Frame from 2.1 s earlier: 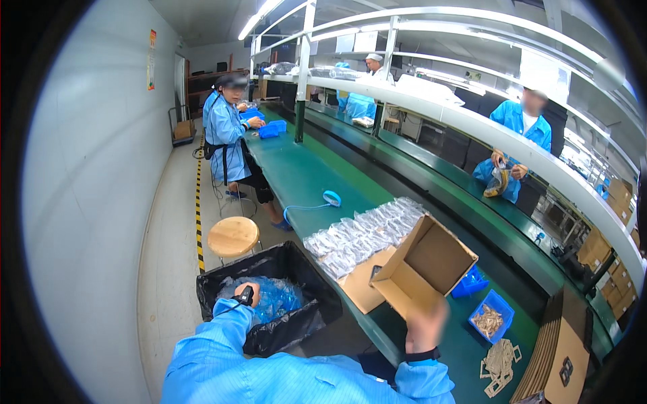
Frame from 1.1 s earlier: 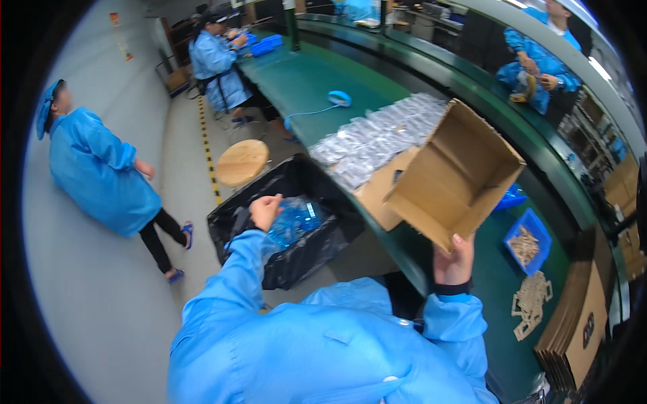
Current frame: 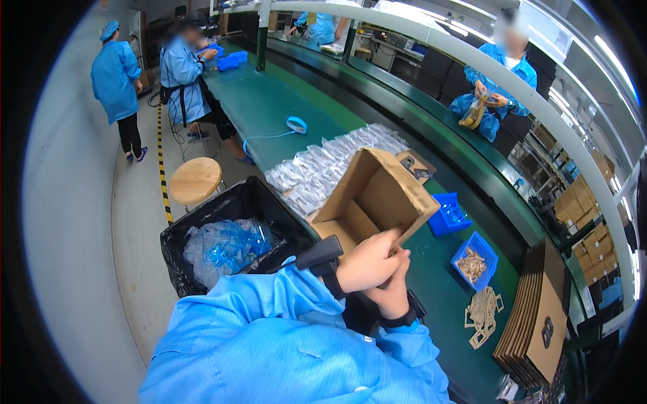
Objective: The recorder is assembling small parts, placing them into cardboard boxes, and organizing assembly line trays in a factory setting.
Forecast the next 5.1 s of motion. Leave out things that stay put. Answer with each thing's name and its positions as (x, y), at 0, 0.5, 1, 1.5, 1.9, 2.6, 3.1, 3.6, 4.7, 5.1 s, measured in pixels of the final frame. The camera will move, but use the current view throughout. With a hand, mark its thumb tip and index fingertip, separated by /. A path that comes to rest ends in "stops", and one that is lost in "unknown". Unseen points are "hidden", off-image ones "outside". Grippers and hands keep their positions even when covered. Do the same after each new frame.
open SF cardboard box: (376, 202) (398, 229) (411, 240) (417, 242) (399, 236) (411, 237) (390, 235) (397, 225) (395, 237) (395, 236)
left hand: (410, 253)/(406, 241) (391, 289)/(403, 282) (390, 297)/(414, 277) (350, 259)/(361, 249) (370, 283)/(384, 252) (357, 261)/(364, 256) (356, 262)/(357, 257) (338, 265)/(347, 253) (223, 236)/(220, 232) (220, 234)/(220, 233)
right hand: (360, 283)/(398, 243) (408, 282)/(422, 249) (427, 297)/(420, 264) (427, 292)/(433, 264) (388, 282)/(410, 258) (410, 274)/(429, 253) (382, 278)/(405, 257) (406, 267)/(427, 244) (418, 275)/(427, 251) (422, 276)/(428, 252)

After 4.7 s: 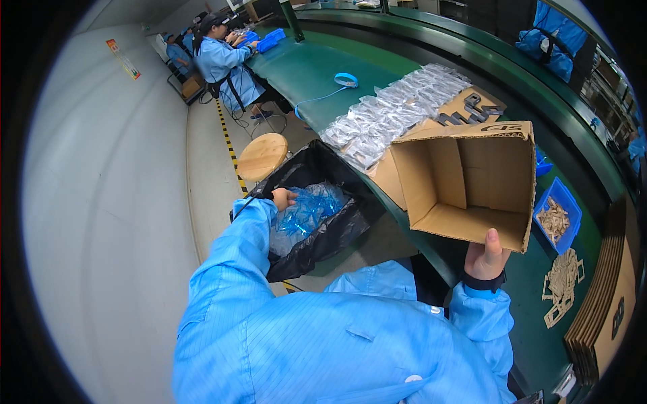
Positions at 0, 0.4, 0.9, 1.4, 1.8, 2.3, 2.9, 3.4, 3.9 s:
open SF cardboard box: (465, 186) (465, 185) (460, 186) (468, 176) (465, 173) (463, 181) stops
left hand: (296, 204)/(292, 200) (292, 202)/(292, 201) (405, 256)/(417, 218) (463, 267)/(482, 210) (464, 248)/(484, 200) (466, 258)/(478, 207) (464, 253)/(475, 202) (441, 208)/(450, 192) (404, 222)/(422, 208)
right hand: (492, 233)/(503, 203) (496, 234)/(504, 203) (483, 248)/(492, 210) (483, 240)/(489, 203) (472, 241)/(482, 206) (466, 242)/(484, 207) (472, 242)/(486, 205) (484, 238)/(497, 203) (488, 233)/(500, 201)

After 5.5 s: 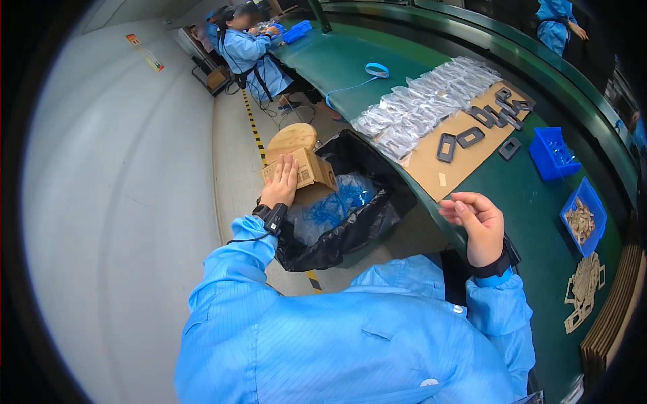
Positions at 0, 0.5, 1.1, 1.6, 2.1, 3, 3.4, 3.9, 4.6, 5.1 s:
open SF cardboard box: (303, 174) (304, 160) (297, 150) (296, 142) (284, 143) (566, 243) (576, 259) (609, 299) hidden hidden
blue plastic parts bin: (553, 154) (553, 154) (553, 154) (553, 154) (553, 154) (553, 154) (553, 154) (553, 154) (553, 154) (566, 161)
left hand: (290, 180)/(294, 158) (285, 169)/(294, 144) (262, 171)/(266, 146) (256, 164)/(263, 139) (252, 167)/(238, 142) (550, 219)/(566, 177) (576, 286)/(596, 256) (591, 307)/(606, 291) unknown
right hand: (458, 204)/(452, 195) (457, 205)/(449, 203) (445, 213)/(438, 212) (443, 215)/(437, 214) (445, 215)/(441, 210) (516, 334)/(580, 274) (521, 319)/(582, 303) (583, 383)/(609, 334) (583, 297)/(589, 288) (551, 300)/(557, 299)

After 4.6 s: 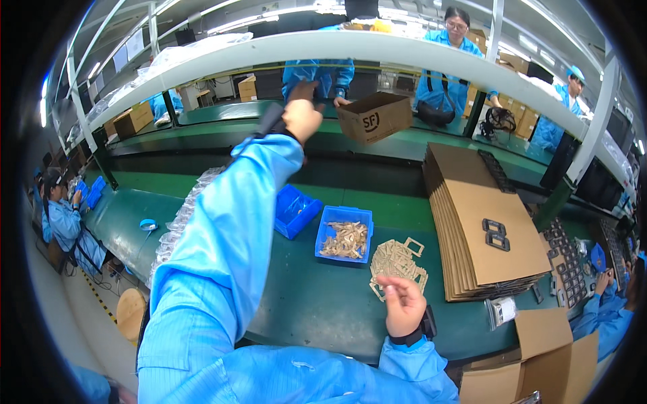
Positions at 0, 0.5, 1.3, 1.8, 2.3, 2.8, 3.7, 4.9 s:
blue plastic parts bin: (295, 211) (301, 210) (287, 302) (201, 281) (154, 331) (167, 323) (175, 338) (175, 330)
left hand: (320, 105)/(317, 83) (298, 229)/(277, 189) (278, 339)/(286, 264) (189, 274)/(187, 251) (140, 328)/(140, 314) (247, 368)/(245, 357) (224, 350)/(223, 347) (184, 334)/(171, 324)
right hand: (397, 285)/(398, 273) (359, 316)/(361, 313) (337, 305)/(335, 276) (238, 282)/(253, 252) (177, 318)/(180, 298) (198, 311)/(199, 294) (204, 336)/(205, 312) (180, 321)/(188, 322)

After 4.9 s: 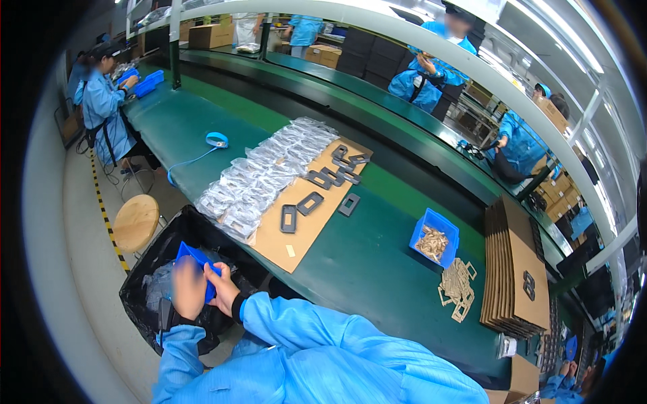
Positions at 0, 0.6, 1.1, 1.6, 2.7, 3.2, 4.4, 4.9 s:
blue plastic parts bin: (201, 271) (188, 261) (198, 262) (199, 258) (201, 248) (197, 248) (194, 261) (197, 254)
left hand: (203, 277)/(190, 259) (187, 270)/(184, 263) (210, 269)/(209, 257) (196, 275)/(201, 268) (184, 295)/(183, 292) (176, 294)/(173, 288) (211, 280)/(198, 261) (208, 267)/(209, 255)
right hand: (209, 262)/(211, 264) (203, 250)/(192, 259) (203, 258)/(201, 263) (205, 266)/(210, 247) (208, 249)/(212, 243) (204, 248)/(206, 243) (212, 253)/(202, 259) (211, 251)/(204, 246)

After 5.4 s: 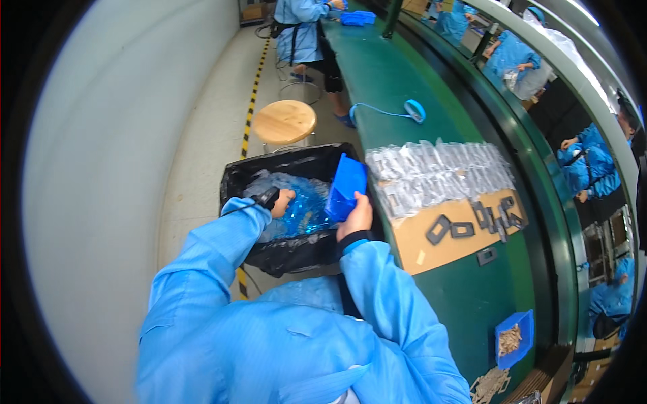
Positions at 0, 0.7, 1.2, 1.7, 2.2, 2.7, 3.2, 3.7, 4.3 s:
blue plastic parts bin: (347, 188) (330, 184) (327, 186) (333, 182) (331, 175) (329, 172) (330, 175) (319, 189) (314, 188)
left hand: (286, 211)/(290, 202) (274, 202)/(264, 198) (283, 217)/(282, 210) (300, 209)/(300, 195) (290, 200)/(290, 188) (280, 190)/(278, 181) (286, 182)/(286, 169) (311, 235)/(339, 204) (295, 216)/(322, 206)
right hand: (357, 192)/(350, 189) (346, 191)/(342, 185) (341, 191)/(347, 188) (346, 188)/(347, 188) (356, 187)/(335, 179) (358, 189)/(334, 176) (358, 190)/(336, 177) (353, 189)/(332, 185) (344, 190)/(329, 188)

